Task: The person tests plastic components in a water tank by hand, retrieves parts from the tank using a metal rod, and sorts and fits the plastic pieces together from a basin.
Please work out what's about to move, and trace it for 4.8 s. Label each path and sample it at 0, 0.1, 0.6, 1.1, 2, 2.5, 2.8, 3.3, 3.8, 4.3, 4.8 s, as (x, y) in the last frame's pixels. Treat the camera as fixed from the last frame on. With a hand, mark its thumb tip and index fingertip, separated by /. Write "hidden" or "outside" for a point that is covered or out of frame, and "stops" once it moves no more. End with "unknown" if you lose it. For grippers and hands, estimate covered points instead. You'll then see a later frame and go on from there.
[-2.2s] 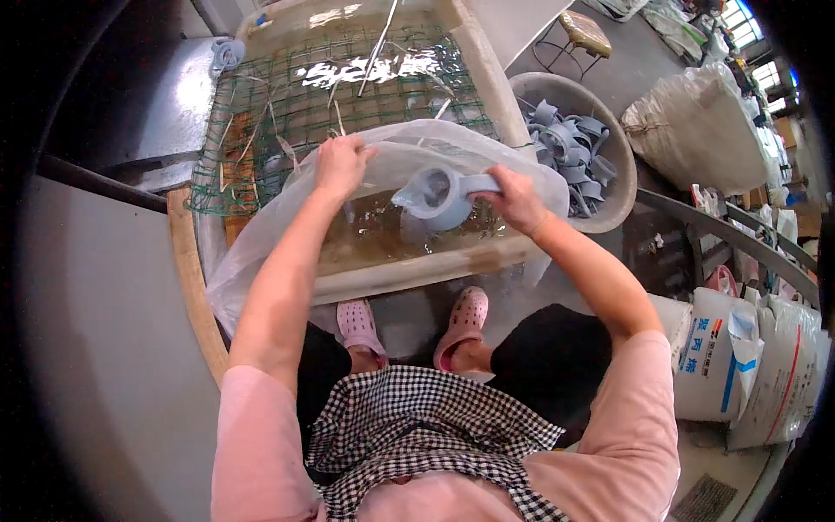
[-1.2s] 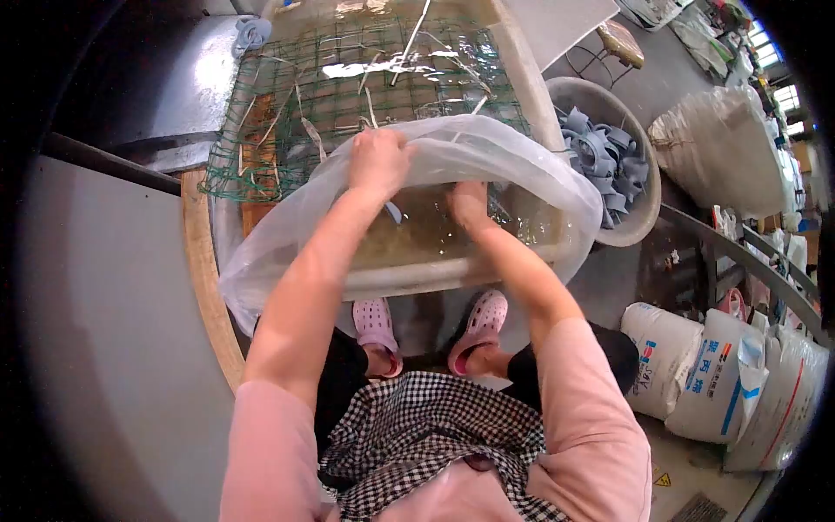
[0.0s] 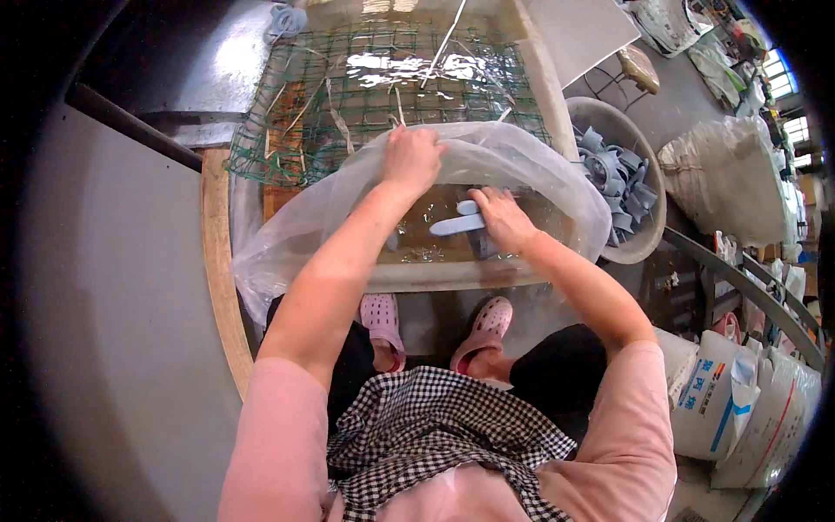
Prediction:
translucent white mesh sheet: (444, 150) (449, 148) (457, 150) (463, 154) (464, 176) (471, 176) (478, 181) (460, 184) (446, 172) (409, 186) (390, 182)
pair of gray-blue plastic rings with handles: (479, 228) (489, 229) (500, 228) (497, 237) (483, 235) (488, 234) (498, 236) (654, 162) (680, 182) hidden hidden
left hand: (446, 147)/(429, 151) (445, 144)/(428, 149) (443, 143)/(425, 150) (448, 160)/(433, 162) (466, 146)/(448, 166) (472, 141)/(454, 164) (502, 133)/(483, 149) (411, 189)/(404, 174) (419, 154)/(417, 149) (431, 140)/(435, 131) (414, 128)/(415, 122)
right hand: (485, 213)/(476, 197) (497, 215)/(486, 196) (511, 211)/(503, 178) (497, 213)/(489, 191) (483, 188)/(489, 180) (485, 191)/(491, 183) (504, 187)/(511, 181) (692, 142)/(686, 154) (658, 159)/(679, 150) (392, 256)/(384, 237) (418, 239)/(420, 228)

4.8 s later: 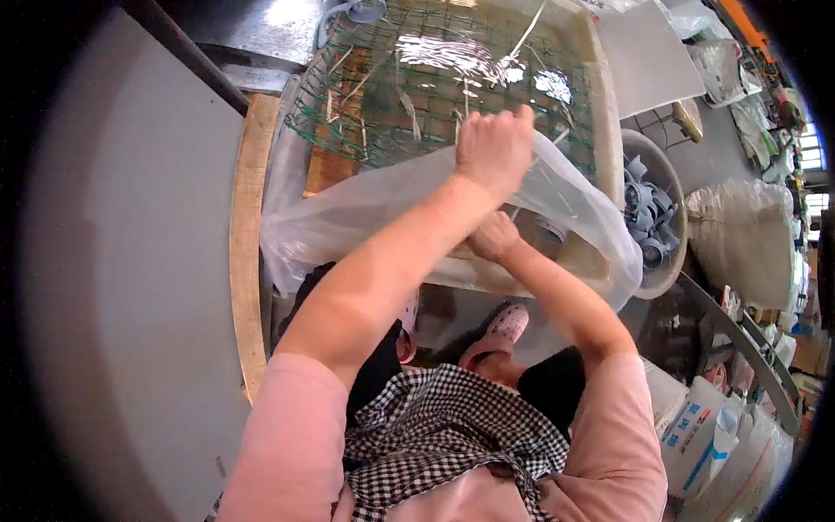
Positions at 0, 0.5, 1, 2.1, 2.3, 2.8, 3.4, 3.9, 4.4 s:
translucent white mesh sheet: (476, 176) (516, 162) (525, 166) (455, 185) (457, 178) (460, 179) (519, 164) (531, 168) (534, 162)
gray-blue plastic ring with handle: hidden (470, 230) (474, 220) (652, 253) stops
gray-blue plastic ring with handle: hidden hidden hidden hidden hidden hidden (497, 228) (536, 252) (607, 255)
left hand: (514, 130)/(515, 124) (502, 121)/(506, 113) (499, 117)/(500, 114) (531, 147)/(535, 141) (534, 146)/(536, 141) (537, 143)/(539, 140) (510, 124)/(513, 116) (501, 117)/(501, 111) (498, 119)/(494, 110)
right hand: (464, 234)/(467, 223) (519, 251)/(520, 236) (546, 252)/(551, 231) (425, 219)/(437, 200) (424, 216)/(438, 201) (427, 211)/(439, 200) (435, 219)/(440, 208) (515, 237)/(521, 225) (558, 229)/(572, 214)

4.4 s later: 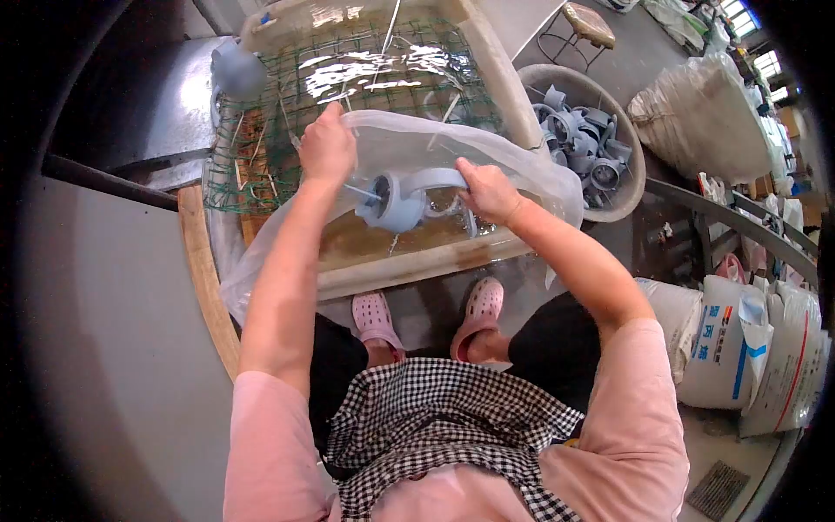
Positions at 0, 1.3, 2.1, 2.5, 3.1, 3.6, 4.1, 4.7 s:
gray-blue plastic ring with handle: (399, 202) (416, 222) (363, 222) stops
gray-blue plastic ring with handle: (446, 205) hidden (414, 215) (407, 217) (404, 209) (412, 196) (625, 100) hidden
left hand: (345, 124)/(340, 119) (342, 117)/(335, 117) (346, 120)/(343, 119) (346, 121)/(344, 117) (345, 121)/(342, 116) (344, 118)/(341, 116) (351, 117)/(343, 121) (367, 134)/(363, 141)
right hand: (455, 192)/(461, 172) (461, 219)/(460, 201) (457, 218)/(455, 208) (437, 220)/(424, 205) (451, 183)/(448, 179) (466, 176)/(471, 166) (635, 134)/(660, 144) (484, 188)/(487, 164)

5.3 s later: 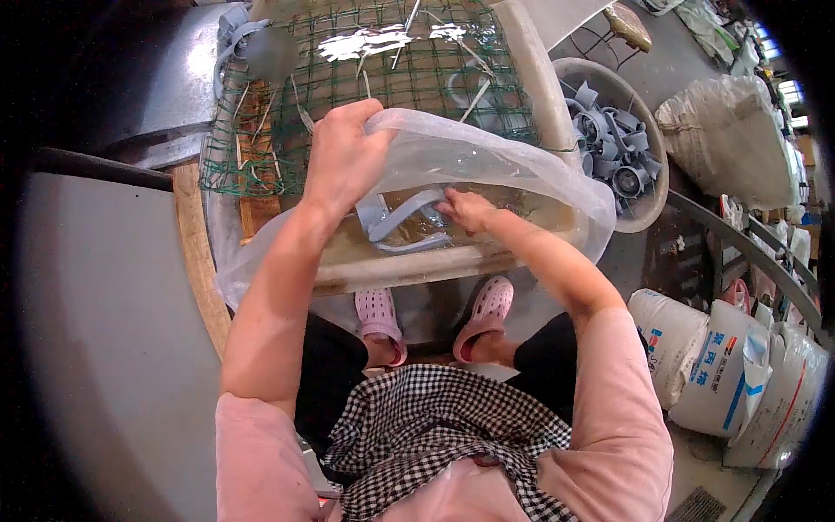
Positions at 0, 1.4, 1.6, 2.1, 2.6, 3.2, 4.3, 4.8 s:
translucent white mesh sheet: (428, 147) (431, 158) (432, 153) (431, 155) (429, 149) (440, 148) (454, 156) (460, 156)
gray-blue plastic ring with handle: (415, 214) hidden hidden (371, 223) (425, 222) (485, 213) (538, 139) hidden
left hand: (388, 127)/(382, 125) (399, 144)/(390, 137) (396, 140)/(388, 134) (392, 136)/(385, 135) (384, 125)/(375, 126) (387, 120)/(376, 123) (372, 122)/(364, 115) (390, 132)/(376, 135)
right hand: (441, 208)/(450, 195) (366, 224)/(369, 210) (354, 230)/(359, 217) (371, 227)/(373, 210) (414, 211)/(427, 199) (496, 177)/(517, 174) (602, 116)/(593, 140) (541, 232)/(536, 218)

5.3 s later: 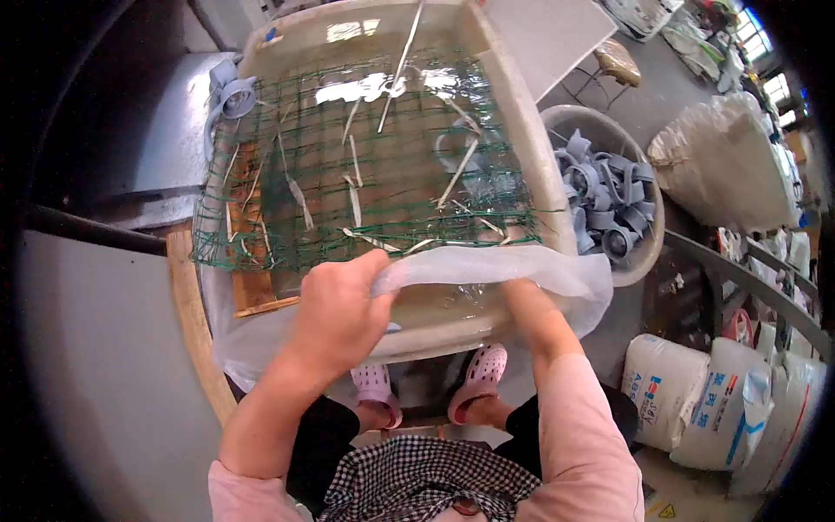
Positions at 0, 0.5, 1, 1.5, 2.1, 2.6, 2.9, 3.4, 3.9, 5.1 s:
translucent white mesh sheet: (431, 266) (424, 264) (424, 259) (403, 250) (403, 236) (399, 236) (410, 237) (413, 255) (411, 256) (403, 252)
gray-blue plastic ring with handle: hidden hidden (435, 276) (432, 287) (423, 287) (455, 271) (648, 144) hidden hidden hidden
left hand: (392, 284)/(383, 278) (391, 276)/(382, 269) (373, 246)/(365, 240) (354, 229)/(348, 223) (346, 216)/(338, 216) (343, 209)/(336, 209) (342, 209)/(335, 203) (360, 249)/(350, 251) (372, 271)/(356, 274) (361, 243)/(355, 237)
right hand: (491, 243)/(500, 230) (452, 274)/(453, 254) (478, 266)/(477, 239) (455, 297)/(444, 271) (478, 284)/(476, 271) (524, 268)/(535, 254) (670, 204)/(650, 217) (480, 281)/(469, 260) (447, 247)/(441, 228) (429, 260)/(416, 237)

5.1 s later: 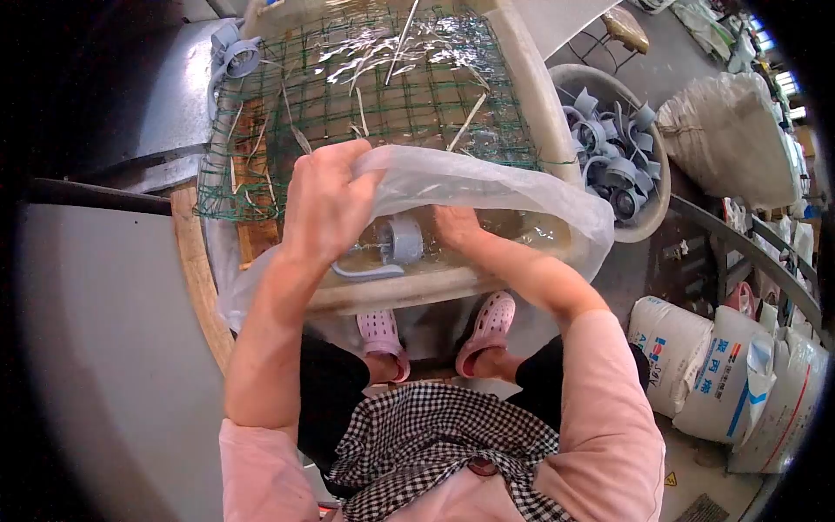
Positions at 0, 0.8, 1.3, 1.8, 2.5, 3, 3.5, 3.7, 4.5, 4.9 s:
translucent white mesh sheet: (420, 176) (416, 175) (425, 172) (426, 171) (430, 175) (434, 178) (440, 176) (430, 174) (426, 177) (437, 181)
gray-blue plastic ring with handle: (404, 239) (406, 240) (423, 238) (416, 243) (641, 90) (626, 119) stops
gray-blue plastic ring with handle: hidden (519, 221) (519, 221) (519, 221) (519, 221) (506, 202) (463, 224) (466, 237) (475, 236) (466, 237)
left hand: (378, 165)/(371, 162) (364, 149)/(356, 153) (366, 141)/(358, 147) (364, 141)/(357, 145) (361, 140)/(351, 146) (376, 153)/(368, 159) (375, 153)/(365, 159) (375, 151)/(367, 156) (368, 147)/(359, 153) (368, 146)/(360, 150)
right hand: (438, 205)/(425, 182) (446, 232)/(447, 224) (477, 233)/(477, 223) (477, 236)/(476, 225) (661, 148)/(664, 158) (492, 197)/(503, 194) (477, 226)/(465, 193) (453, 244)/(431, 224) (464, 220)/(480, 207) (461, 223)/(472, 205)

